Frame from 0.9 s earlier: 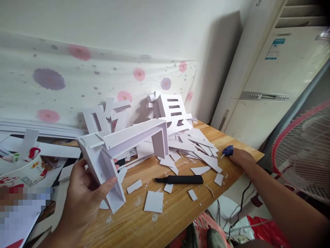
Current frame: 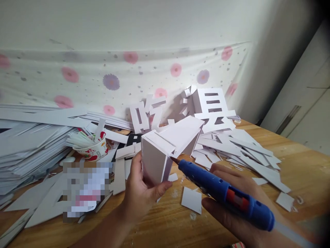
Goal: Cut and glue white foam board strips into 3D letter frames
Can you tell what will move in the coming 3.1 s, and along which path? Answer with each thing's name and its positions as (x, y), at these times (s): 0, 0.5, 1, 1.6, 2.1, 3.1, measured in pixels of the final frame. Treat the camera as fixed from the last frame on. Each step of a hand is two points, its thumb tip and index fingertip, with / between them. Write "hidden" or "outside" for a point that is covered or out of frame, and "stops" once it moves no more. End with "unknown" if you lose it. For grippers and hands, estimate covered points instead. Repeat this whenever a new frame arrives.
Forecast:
blue hot glue gun: (227, 194) (215, 208) (202, 214) (203, 217) (210, 216) (209, 218)
right hand: (203, 197)/(216, 207) (211, 208)/(215, 212) (223, 207)/(216, 209) (222, 214)/(221, 219) (220, 212)/(219, 213) (210, 215)/(214, 215)

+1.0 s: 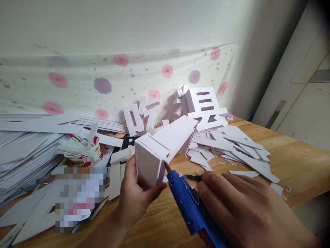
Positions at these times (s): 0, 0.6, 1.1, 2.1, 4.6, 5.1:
white U-shaped foam board letter frame: (170, 138) (172, 138) (171, 138) (172, 138) (160, 137) (161, 136)
blue hot glue gun: (193, 210) (195, 213) (201, 212) (200, 213) hidden hidden
left hand: (164, 181)/(143, 153) (165, 182)/(144, 153) (164, 181)/(141, 153) (166, 184)/(144, 155) (161, 188)/(139, 150) (159, 185)/(139, 152)
right hand: (210, 201)/(207, 204) (209, 208)/(211, 213) (208, 207)/(209, 208) (200, 210)/(205, 211) unknown

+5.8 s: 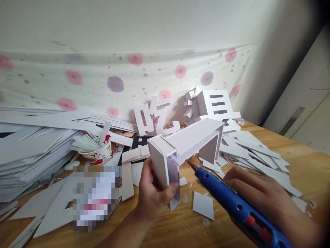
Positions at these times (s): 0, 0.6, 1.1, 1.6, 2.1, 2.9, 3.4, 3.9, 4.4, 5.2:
white U-shaped foam board letter frame: (191, 140) (192, 141) (192, 141) (192, 141) (196, 141) (206, 141) (201, 135) (165, 132) (175, 133) (193, 135)
blue hot glue gun: (235, 205) (227, 217) (232, 216) (233, 215) (233, 219) (230, 218) (229, 217) (299, 149) (314, 164) outside
left hand: (176, 182)/(159, 158) (179, 184)/(161, 158) (180, 184)/(162, 159) (179, 183)/(161, 157) (179, 184)/(162, 158) (177, 185)/(168, 159) (162, 170)/(173, 165) (152, 156)/(160, 152) unknown
right hand: (230, 207)/(226, 204) (225, 222)/(226, 218) (226, 219)/(224, 210) (227, 212)/(235, 217) (228, 218)/(224, 211) (231, 220)/(231, 220) (224, 209)/(220, 210) (283, 155)/(285, 152) (319, 167)/(324, 165) (253, 164)/(237, 154)

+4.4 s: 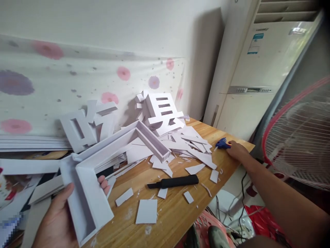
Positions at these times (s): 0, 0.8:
white U-shaped foam board letter frame: (107, 145) (126, 144)
blue hot glue gun: (223, 144) (222, 152)
right hand: (225, 145)/(227, 143) (178, 159)/(171, 152)

